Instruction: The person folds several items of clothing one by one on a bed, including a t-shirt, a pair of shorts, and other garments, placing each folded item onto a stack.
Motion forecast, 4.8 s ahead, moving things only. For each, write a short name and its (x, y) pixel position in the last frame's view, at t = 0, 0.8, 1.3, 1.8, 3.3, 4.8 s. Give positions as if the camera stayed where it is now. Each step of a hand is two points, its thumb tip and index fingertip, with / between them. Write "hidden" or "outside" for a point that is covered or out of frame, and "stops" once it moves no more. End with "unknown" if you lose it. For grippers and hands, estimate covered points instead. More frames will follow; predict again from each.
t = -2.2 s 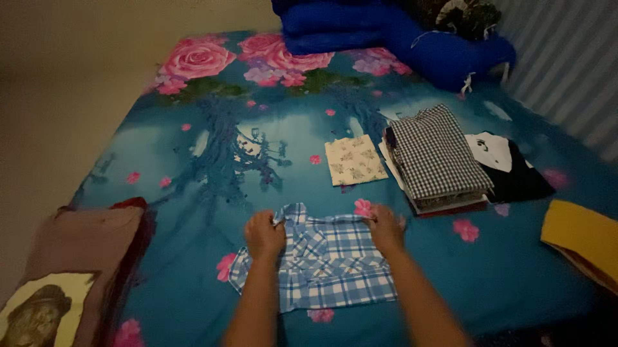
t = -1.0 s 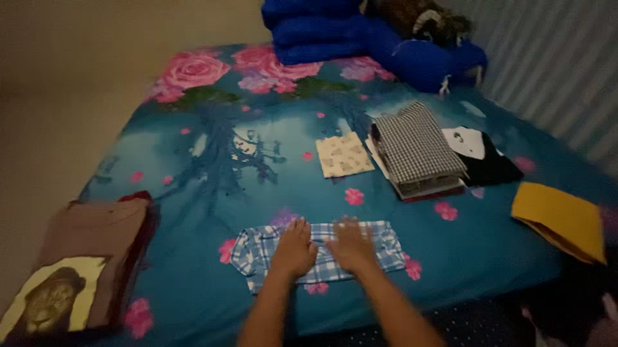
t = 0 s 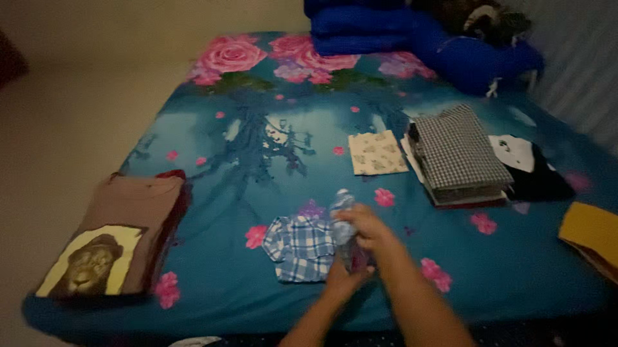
blue and white plaid shirt: (319, 246) (319, 249) (370, 167) (343, 229) stops
left hand: (371, 270)/(353, 241) (323, 254)/(339, 247) (292, 237)/(302, 233) (311, 231)/(300, 225) (323, 233)/(313, 213) (321, 234)/(316, 221)
right hand: (334, 214)/(337, 214) (351, 235)/(341, 240) (375, 210)/(357, 180) (386, 220)/(389, 215) (363, 207)/(368, 211) (323, 229)/(329, 206)

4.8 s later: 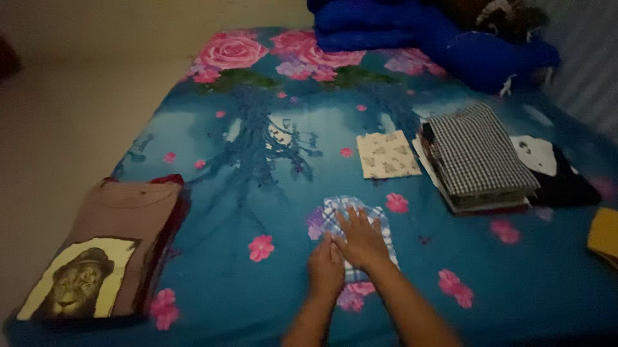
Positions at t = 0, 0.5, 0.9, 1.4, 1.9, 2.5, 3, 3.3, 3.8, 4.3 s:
blue and white plaid shirt: (357, 237) (354, 241) (356, 243) (358, 217) (390, 127) (384, 154) (388, 157) stops
yellow button shirt: (605, 236) (605, 236) (605, 236) (605, 236) (605, 236) (605, 236) (605, 236) (605, 236) (605, 236) (398, 214)
left hand: (334, 245)/(328, 230) (330, 247)/(324, 234) (327, 248)/(315, 240) (319, 246)/(319, 241) (334, 250)/(334, 249) (338, 248)/(336, 256) (340, 250)/(338, 255) (340, 252)/(339, 255) (341, 259)/(338, 262) (330, 251)/(329, 256)
right hand: (335, 239)/(341, 213) (344, 256)/(353, 227) (382, 258)/(394, 249) (382, 216)/(371, 207) (413, 135)/(406, 131) (391, 171)/(401, 168) (352, 194)/(351, 177) (395, 225)/(407, 203) (579, 242)/(591, 236) (458, 197)/(445, 192)

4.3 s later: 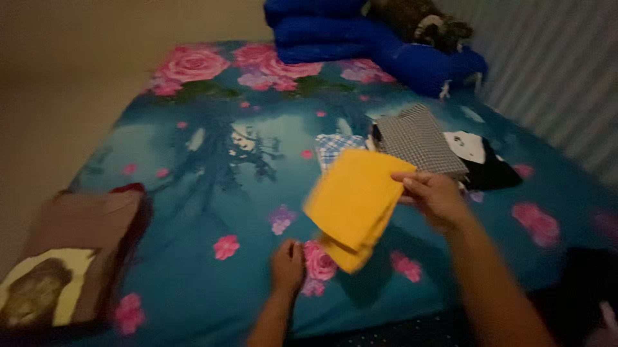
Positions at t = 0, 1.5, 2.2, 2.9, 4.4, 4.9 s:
yellow button shirt: (355, 204) (296, 235) (293, 235) (300, 259) stops
left hand: (298, 245)/(298, 251) (217, 243)/(199, 233) (256, 260)/(260, 250) (243, 303)/(242, 276) (264, 293)/(270, 287) (254, 301)/(258, 294)
right hand: (403, 184)/(394, 182) (406, 234)/(410, 231) (348, 237)/(350, 225) (375, 274)/(369, 265) (380, 270)/(373, 258) (384, 284)/(375, 270)

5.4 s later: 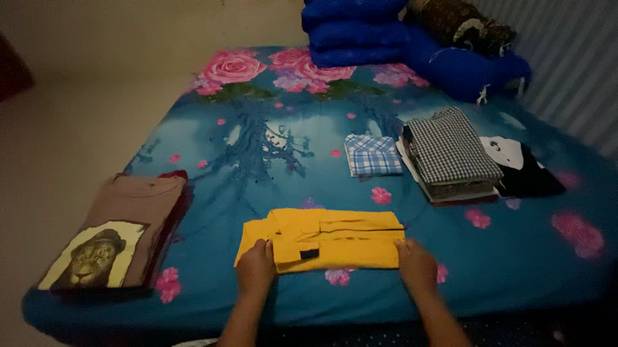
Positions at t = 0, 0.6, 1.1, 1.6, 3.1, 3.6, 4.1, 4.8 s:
yellow button shirt: (323, 240) (328, 239) (322, 241) (331, 239) (333, 240) (324, 242) (318, 244) (312, 233)
left hand: (271, 242)/(264, 253) (300, 236)/(297, 223) (287, 245)/(263, 227) (279, 225)/(287, 217) (276, 227)/(280, 234) (341, 220)/(342, 208) (346, 237)/(327, 216) (370, 260)/(338, 218)
right hand: (399, 244)/(402, 248) (377, 233)/(378, 218) (370, 246)/(382, 229) (385, 220)/(382, 212) (396, 223)/(390, 221) (339, 224)/(342, 202) (370, 234)/(387, 216) (338, 200)/(335, 206)

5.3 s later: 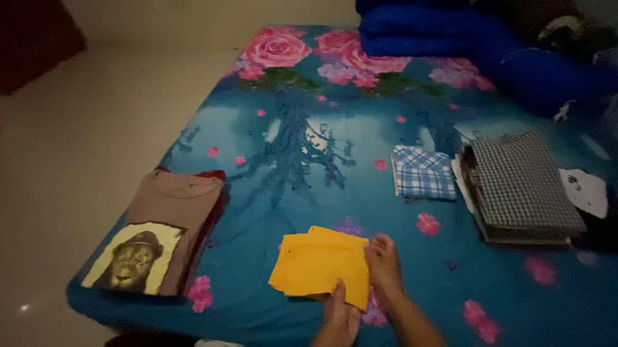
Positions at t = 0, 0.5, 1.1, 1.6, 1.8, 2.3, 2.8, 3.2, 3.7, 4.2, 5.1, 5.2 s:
yellow button shirt: (323, 264) (358, 278) (390, 263) (390, 260) (389, 258) (388, 259) (422, 172) (427, 154) (423, 160) (432, 171) stops
left hand: (338, 282)/(345, 272) (338, 283)/(361, 276) (345, 262)/(359, 267) (361, 284)/(345, 250) (361, 280)/(359, 256) (363, 271)/(356, 242) (387, 191)/(385, 164) (398, 169)/(392, 145) (398, 185)/(396, 184) (407, 210)/(396, 195) (389, 246)/(386, 227) (390, 248)/(385, 228)
right hand: (367, 245)/(375, 235) (396, 272)/(370, 270) (366, 303)/(366, 269) (374, 280)/(377, 255) (382, 264)/(387, 240) (405, 274)/(411, 251) (438, 208)/(444, 183) (442, 180)/(447, 166) (448, 189)/(447, 183) (440, 222)/(461, 208) outside outside

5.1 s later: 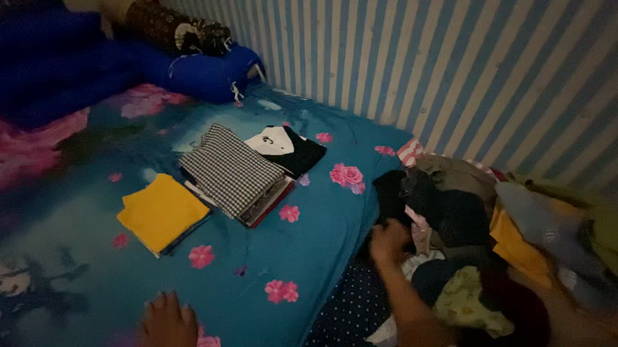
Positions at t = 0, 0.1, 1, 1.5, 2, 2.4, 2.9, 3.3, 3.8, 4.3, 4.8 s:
pink shirt: (419, 229) (420, 221) (155, 319) (187, 321) (273, 254) (282, 239) (153, 346) outside outside outside outside
beige garment: hidden hidden (285, 298) (294, 291) (281, 211) (307, 249) stops
left hand: (186, 304)/(170, 290) (188, 304)/(171, 291) (156, 339)/(165, 322) outside/(147, 328) (151, 342)/(154, 327) (185, 334)/(171, 319) (61, 313)/(37, 265) outside outside outside outside
right hand: (378, 225)/(390, 219) (404, 219)/(419, 218) (177, 337)/(167, 308) (236, 306)/(232, 299) (248, 212)/(243, 195) (260, 277)/(257, 266) (171, 281)/(180, 264) (170, 329)/(173, 311) (222, 314)/(195, 313) outside/(220, 324) (260, 303)/(257, 302)

